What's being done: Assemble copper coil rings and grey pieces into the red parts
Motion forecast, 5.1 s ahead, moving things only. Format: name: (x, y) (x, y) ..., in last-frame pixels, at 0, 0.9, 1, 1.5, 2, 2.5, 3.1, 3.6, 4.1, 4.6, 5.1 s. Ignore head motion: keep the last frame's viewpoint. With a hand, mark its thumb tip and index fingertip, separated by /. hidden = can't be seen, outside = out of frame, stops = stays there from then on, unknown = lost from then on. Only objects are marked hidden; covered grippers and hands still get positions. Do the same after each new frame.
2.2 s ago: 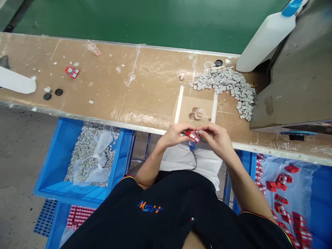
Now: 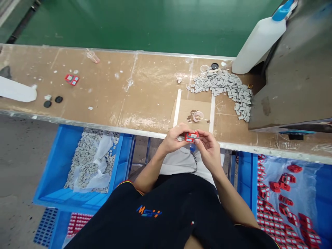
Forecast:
red toy car shell: (191, 137) (196, 133) (194, 132) (190, 137) (192, 140) (219, 168) outside outside stops
red toy car shell: hidden hidden hidden hidden hidden hidden hidden outside (235, 144) (191, 130) (192, 130)
left hand: (194, 142)/(194, 134) (193, 137)/(193, 133) (194, 139)/(196, 129) (195, 144)/(196, 135) (197, 151)/(199, 140) (229, 181)/(235, 171) (218, 146)/(213, 142) (217, 146)/(214, 145) (227, 157)/(230, 134) (197, 133)/(195, 126) (196, 134)/(196, 126)
right hand: (195, 138)/(196, 131) (193, 137)/(192, 130) (196, 136)/(195, 129) (195, 140)/(196, 142) (198, 145)/(197, 146) (232, 178)/(231, 184) outside outside (234, 147)/(234, 138) (208, 129)/(206, 122) (208, 113)/(203, 115)

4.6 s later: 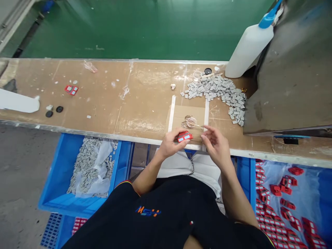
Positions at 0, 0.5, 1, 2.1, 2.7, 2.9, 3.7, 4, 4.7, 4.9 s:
red toy car shell: (184, 137) (186, 136) (189, 137) (188, 137) (188, 137) (188, 137) (194, 141) (192, 141) (192, 143) (193, 145)
thin glue applicator stick: (198, 125) (196, 122) (194, 133) (193, 133) (197, 124) stops
small grey plastic piece: hidden hidden hidden hidden hidden hidden (221, 117) (218, 128) (209, 131) (205, 138)
left hand: (190, 141)/(189, 132) (189, 140)/(190, 133) (188, 140)/(191, 135) (191, 140)/(191, 135) (191, 141)/(191, 134) (191, 142)/(191, 133) (196, 147)/(199, 134) (194, 147)/(198, 133) (194, 147)/(195, 140) (194, 149)/(196, 141)
right hand: (200, 136)/(199, 129) (199, 121)/(196, 122) (199, 134)/(195, 133) (199, 133)/(195, 134) (207, 117)/(206, 110) (228, 105)/(223, 101) (223, 117)/(218, 119) (217, 127)/(216, 128) (213, 133)/(207, 131) (204, 140)/(203, 137)

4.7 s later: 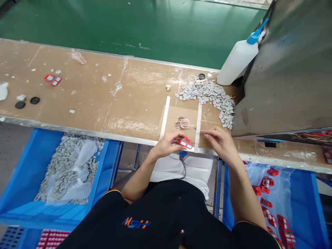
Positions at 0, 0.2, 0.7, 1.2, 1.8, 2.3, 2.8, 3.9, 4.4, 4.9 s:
red toy car shell: (185, 143) (185, 145) (185, 147) (185, 147) (182, 147) (192, 162) (199, 207) (264, 182) (296, 196) hidden
small grey plastic piece: (201, 132) (198, 139) (190, 142) (189, 144) hidden hidden hidden hidden hidden hidden
left hand: (186, 148)/(188, 141) (187, 149)/(189, 142) (185, 150)/(189, 142) (186, 149)/(188, 143) (185, 148)/(187, 144) (192, 163)/(195, 155) (190, 178)/(193, 178) (237, 177)/(244, 165) (246, 184)/(256, 170) (206, 209)/(218, 196)
right hand: (205, 134)/(199, 133) (197, 140)/(196, 138) (191, 142)/(189, 144) (190, 143)/(189, 146) (188, 148)/(184, 146) (193, 161)/(195, 148) (192, 183)/(193, 172) (239, 173)/(239, 175) (244, 182)/(249, 184) (213, 211)/(210, 211)

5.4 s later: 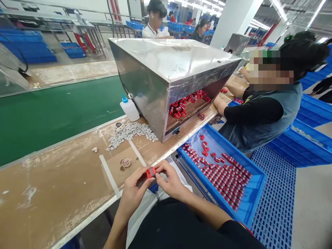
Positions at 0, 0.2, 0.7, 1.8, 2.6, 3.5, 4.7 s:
red toy car shell: (151, 173) (147, 172) (156, 168) (205, 115) stops
red toy car shell: hidden hidden hidden hidden (184, 139) (132, 172) (133, 171)
thin glue applicator stick: hidden hidden hidden hidden hidden (130, 160) (137, 166)
left hand: (153, 176)/(153, 170) (150, 174)/(150, 169) (159, 167)/(158, 163) (158, 162)/(157, 173) (166, 163)/(170, 155) (137, 172)/(133, 167) (138, 171)/(135, 167)
right hand: (155, 176)/(157, 177) (152, 174)/(154, 175) (159, 165)/(163, 168) (203, 113)/(203, 113) (181, 140)/(180, 136) (126, 160)/(125, 162) (133, 165)/(132, 169)

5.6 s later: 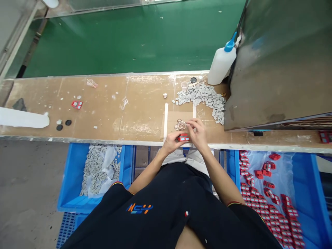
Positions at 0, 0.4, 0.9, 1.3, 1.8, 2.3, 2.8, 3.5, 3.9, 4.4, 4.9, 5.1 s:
red toy car shell: (184, 138) (184, 138) (188, 140) (195, 150) (205, 159) (214, 167) (244, 179) (194, 161) (183, 164) (200, 193) (204, 172) (208, 160)
small grey plastic piece: hidden hidden hidden (204, 136) (212, 148) (213, 157) hidden hidden hidden hidden hidden hidden
left hand: (188, 142)/(186, 134) (188, 141)/(186, 135) (190, 144)/(190, 135) (197, 156)/(197, 142) (205, 161)/(206, 146) (212, 165)/(214, 153) (236, 176)/(240, 171) (191, 159)/(188, 161) (176, 165)/(174, 161) (195, 183)/(192, 180) (202, 172)/(202, 163) (208, 165)/(207, 154)
right hand: (187, 124)/(183, 124) (212, 127)/(211, 121) (208, 127)/(207, 127) (205, 136)/(202, 135) (211, 151)/(209, 149) (216, 159)/(212, 162) (242, 176)/(235, 171) (187, 159)/(190, 149) (173, 165)/(177, 156) (194, 181)/(194, 172) (202, 171)/(203, 161) (208, 161)/(208, 153)

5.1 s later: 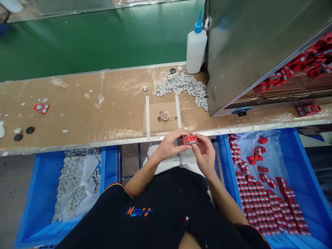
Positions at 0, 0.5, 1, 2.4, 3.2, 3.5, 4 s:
red toy car shell: (189, 139) (189, 137) (191, 134) (186, 137) (323, 104) (321, 107) (321, 107)
red toy car shell: hidden hidden hidden hidden hidden (269, 79) (214, 137)
left hand: (192, 148)/(191, 138) (195, 143)/(195, 133) (191, 138)/(194, 129) (187, 142)/(190, 134) (188, 132)/(189, 134) (186, 133)/(187, 134) (189, 144)/(198, 139)
right hand: (192, 144)/(191, 136) (194, 137)/(192, 137) (194, 135)/(194, 138) (195, 141)/(195, 147) (316, 98)/(309, 98) (253, 88)/(259, 82) (210, 139)/(213, 131)

